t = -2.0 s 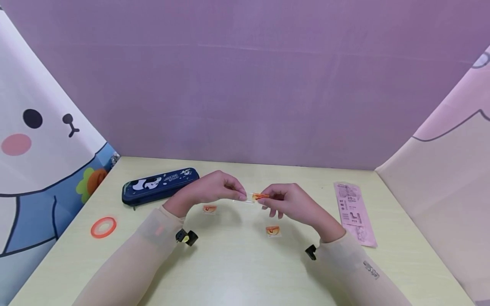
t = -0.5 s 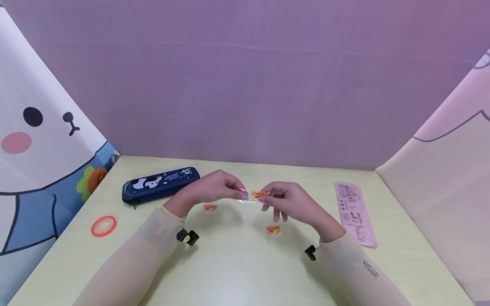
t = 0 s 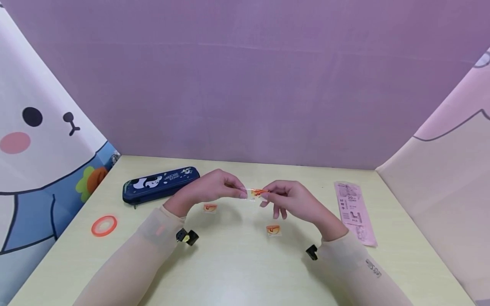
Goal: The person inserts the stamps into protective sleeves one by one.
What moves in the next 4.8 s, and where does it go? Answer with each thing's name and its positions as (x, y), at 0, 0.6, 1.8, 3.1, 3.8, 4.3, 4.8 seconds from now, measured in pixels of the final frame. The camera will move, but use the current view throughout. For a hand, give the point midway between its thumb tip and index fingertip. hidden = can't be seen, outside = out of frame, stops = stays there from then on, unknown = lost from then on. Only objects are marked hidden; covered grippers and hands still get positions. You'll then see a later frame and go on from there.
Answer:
clear plastic sleeve: (250, 195) (251, 193) (249, 192) (255, 186) stops
right hand: (261, 198) (261, 198) (258, 193) (265, 189) stops

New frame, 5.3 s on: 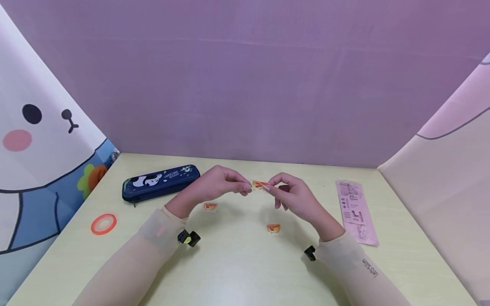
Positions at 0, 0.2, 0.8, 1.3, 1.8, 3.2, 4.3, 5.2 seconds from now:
orange fan-shaped stamp: (260, 184) (259, 184) (258, 184) (256, 185) (252, 180) (241, 203) (252, 203) (252, 203)
clear plastic sleeve: (256, 185) (256, 185) (256, 185) (254, 186) (252, 182) (241, 204) (252, 204) (252, 204)
left hand: (249, 189) (249, 189) (248, 188) (248, 187) (242, 182) (230, 204) (231, 198) (263, 195)
right hand: (265, 190) (265, 190) (265, 191) (263, 191) (266, 187) (268, 205) (269, 200) (278, 207)

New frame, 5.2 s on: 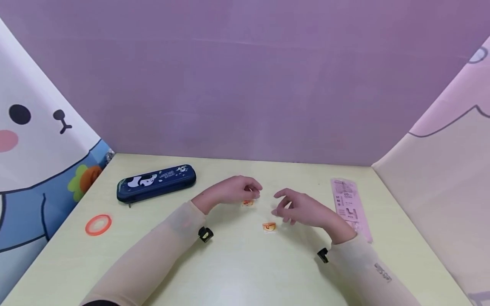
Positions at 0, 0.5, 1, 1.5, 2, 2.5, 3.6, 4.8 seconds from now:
orange fan-shaped stamp: (269, 226) (268, 227) (268, 227) (269, 227) (270, 226) (271, 227) (273, 227) (273, 208)
clear plastic sleeve: hidden hidden hidden (268, 215) (268, 216) (268, 214) (265, 214) (250, 205)
left hand: (258, 194) (265, 201) (261, 207) (261, 211) (261, 212) (261, 213) (258, 214) (250, 200)
right hand: (273, 206) (270, 221) (271, 225) (272, 227) (272, 229) (274, 231) (275, 231) (273, 215)

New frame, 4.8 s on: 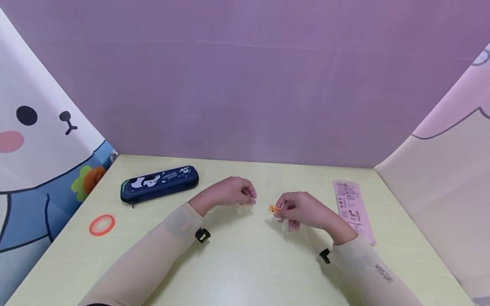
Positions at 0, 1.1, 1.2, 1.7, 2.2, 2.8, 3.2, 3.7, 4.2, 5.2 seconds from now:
orange fan-shaped stamp: (275, 209) (275, 210) (276, 209) (278, 206) (278, 204) (283, 195) (284, 193) (283, 194) (282, 195) (279, 199)
clear plastic sleeve: (252, 206) (252, 207) (253, 207) (257, 204) (260, 203) (263, 199) (265, 199) stops
left hand: (252, 202) (254, 205) (255, 205) (256, 201) (260, 200) (262, 199) stops
right hand: (276, 216) (277, 216) (277, 216) (278, 213) (279, 211) (282, 203) (282, 202) (283, 202) (281, 202) (279, 208)

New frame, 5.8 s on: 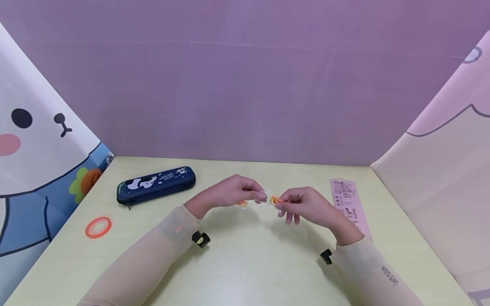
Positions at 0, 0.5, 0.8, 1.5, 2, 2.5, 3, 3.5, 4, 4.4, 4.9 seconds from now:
clear plastic sleeve: (266, 199) (268, 198) (269, 197) (269, 196) (270, 196) (272, 199) (273, 199) stops

